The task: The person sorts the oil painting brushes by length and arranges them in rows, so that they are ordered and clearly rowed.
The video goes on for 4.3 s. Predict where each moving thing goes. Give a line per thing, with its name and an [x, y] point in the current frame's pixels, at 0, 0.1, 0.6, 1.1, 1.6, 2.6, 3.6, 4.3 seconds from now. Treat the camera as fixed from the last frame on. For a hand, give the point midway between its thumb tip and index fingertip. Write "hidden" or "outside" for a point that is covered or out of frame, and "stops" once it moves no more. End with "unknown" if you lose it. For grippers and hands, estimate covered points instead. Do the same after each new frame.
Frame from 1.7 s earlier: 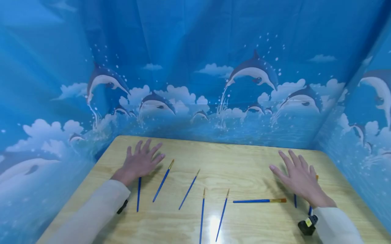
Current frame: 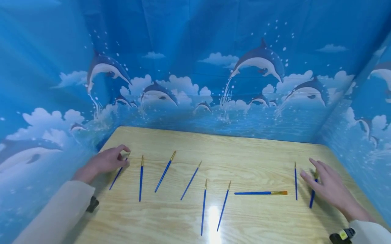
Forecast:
wide flat blue paintbrush: [314, 189] [314, 189] [313, 189] [315, 189] [321, 190] [323, 186] [296, 167] [270, 158]
right hand: [307, 164] [309, 166] [312, 175] [312, 181] [319, 182] [325, 185] [294, 161] [268, 152]

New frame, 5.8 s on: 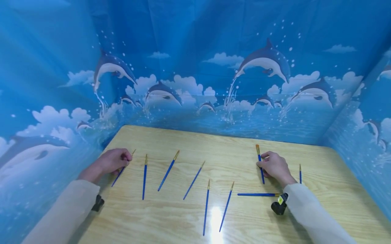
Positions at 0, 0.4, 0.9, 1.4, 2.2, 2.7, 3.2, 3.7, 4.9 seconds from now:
wide flat blue paintbrush: [265, 195] [265, 195] [265, 195] [265, 195] [265, 195] [265, 195] [265, 194] [274, 203] [293, 210]
right hand: [260, 161] [260, 161] [262, 159] [271, 160] [279, 171] [270, 183] [266, 191] [269, 195] [285, 196]

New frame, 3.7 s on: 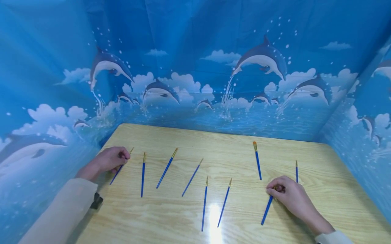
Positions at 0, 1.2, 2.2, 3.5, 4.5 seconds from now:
wide flat blue paintbrush: [271, 199] [290, 206] [293, 187] [275, 161] [267, 162]
right hand: [267, 191] [282, 192] [289, 184] [272, 156] [263, 160]

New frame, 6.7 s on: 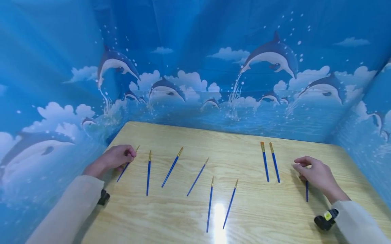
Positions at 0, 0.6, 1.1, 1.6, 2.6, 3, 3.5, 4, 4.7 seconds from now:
thin blue paintbrush: [307, 184] [307, 182] [312, 182] [313, 179] [317, 178] [318, 175] [316, 181] [305, 188] [284, 211]
right hand: [295, 163] [303, 170] [305, 170] [306, 170] [311, 174] [312, 171] [307, 172] [296, 180] [275, 202]

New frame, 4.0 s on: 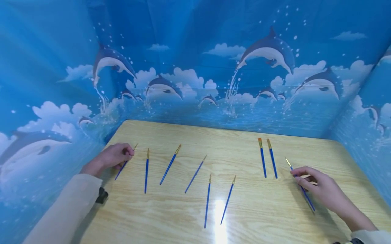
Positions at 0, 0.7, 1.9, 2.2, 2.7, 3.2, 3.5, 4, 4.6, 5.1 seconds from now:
thin blue paintbrush: [300, 184] [279, 206] [272, 212] stops
thin blue paintbrush: [228, 199] [228, 199] [228, 199] [228, 199] [228, 199] [228, 199] [228, 199] [229, 200] [239, 196] [238, 189]
right hand: [293, 176] [272, 198] [265, 203] [266, 203] [263, 188] [244, 182] [234, 184] [226, 197] [230, 192] [231, 185]

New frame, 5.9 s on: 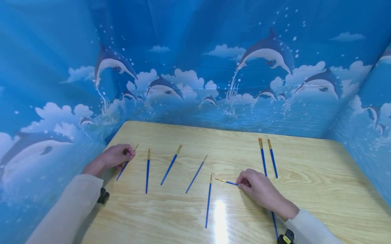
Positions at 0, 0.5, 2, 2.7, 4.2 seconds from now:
thin blue paintbrush: [241, 186] [243, 182] [284, 194] [283, 210] [281, 211]
right hand: [238, 186] [239, 181] [278, 189] [275, 206] [274, 206]

